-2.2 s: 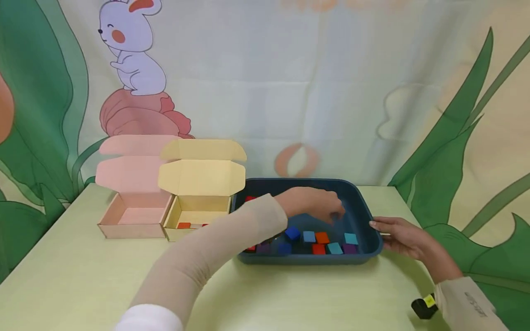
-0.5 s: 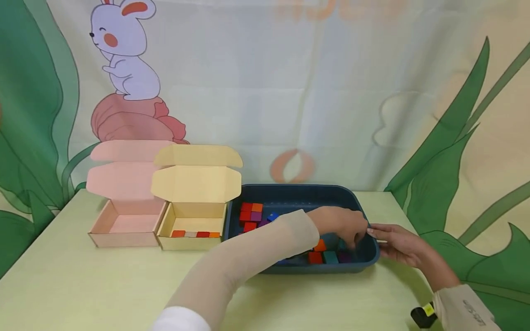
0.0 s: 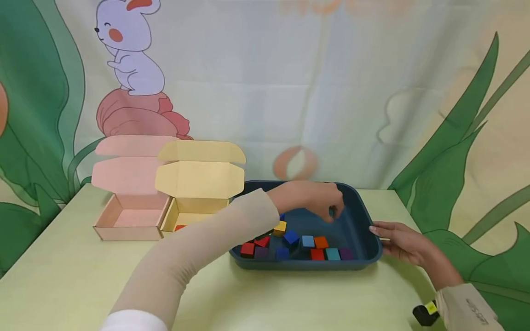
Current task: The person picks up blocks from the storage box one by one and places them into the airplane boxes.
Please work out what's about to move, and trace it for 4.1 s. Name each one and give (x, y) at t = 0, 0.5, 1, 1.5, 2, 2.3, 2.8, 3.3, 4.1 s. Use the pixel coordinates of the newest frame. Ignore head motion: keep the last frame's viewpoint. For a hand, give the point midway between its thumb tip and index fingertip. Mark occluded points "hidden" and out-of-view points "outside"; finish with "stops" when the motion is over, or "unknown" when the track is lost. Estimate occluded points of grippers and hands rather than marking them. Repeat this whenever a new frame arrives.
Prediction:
teal block: (333, 211) (235, 202) (210, 209) (216, 213) (215, 219) (215, 219) (218, 218) (220, 222) (219, 223)
left hand: (320, 216) (239, 201) (217, 206) (219, 210) (220, 215) stops

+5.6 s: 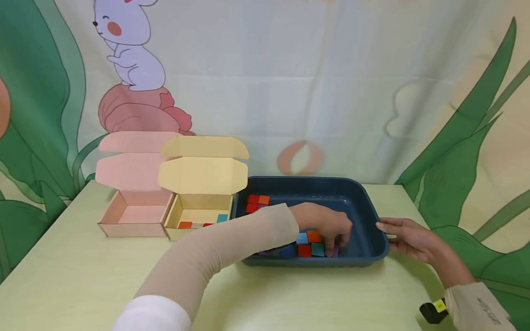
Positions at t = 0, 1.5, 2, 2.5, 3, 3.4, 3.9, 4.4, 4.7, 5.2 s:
purple block: (335, 250) (207, 206) (210, 216) stops
left hand: (321, 244) (212, 201) (212, 211) (215, 212) stops

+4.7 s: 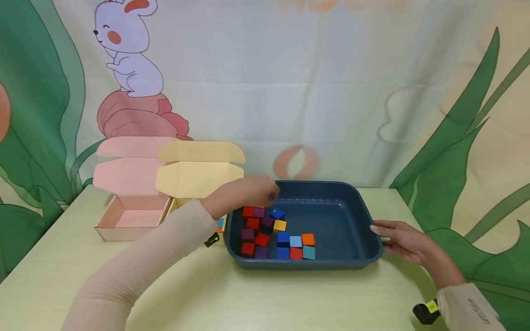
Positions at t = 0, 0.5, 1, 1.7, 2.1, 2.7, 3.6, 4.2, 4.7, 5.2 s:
orange block: (308, 239) (309, 242) (309, 242) (308, 242) (311, 239) (300, 219) (216, 207) (190, 215) (195, 219) (197, 221)
left hand: (265, 203) (301, 234) (301, 236) (299, 238) (301, 230) (292, 213) (218, 204) (193, 210) (199, 214) (201, 216)

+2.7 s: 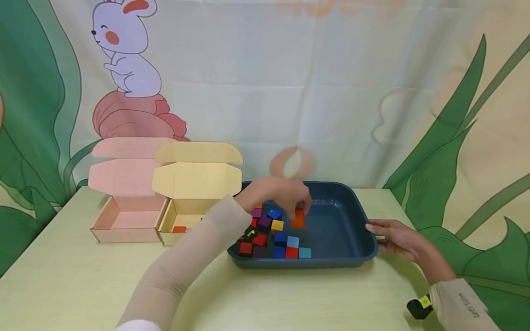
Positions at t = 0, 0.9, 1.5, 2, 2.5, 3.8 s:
orange block: (297, 219) (214, 208) (187, 216) (192, 220) stops
left hand: (289, 213) (216, 205) (191, 211) (196, 215) (198, 217) (208, 208)

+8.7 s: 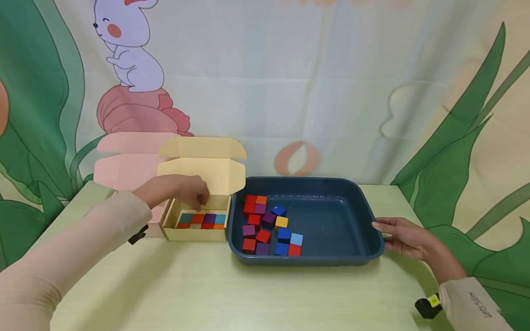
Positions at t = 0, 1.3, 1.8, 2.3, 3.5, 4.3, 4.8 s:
blue block: (278, 211) (277, 210) (300, 201) (267, 183) (192, 194) (191, 204) (190, 207)
left hand: (208, 200) (276, 208) (293, 202) (262, 185) (191, 193) (195, 202) (194, 205)

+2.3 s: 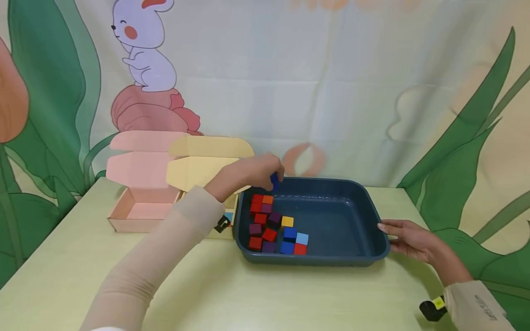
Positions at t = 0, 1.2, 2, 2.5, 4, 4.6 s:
blue block: (274, 182) (201, 192) (199, 202) (198, 204) hidden (195, 207)
left hand: (269, 184) (199, 191) (202, 200) (201, 203) (257, 196) (267, 197)

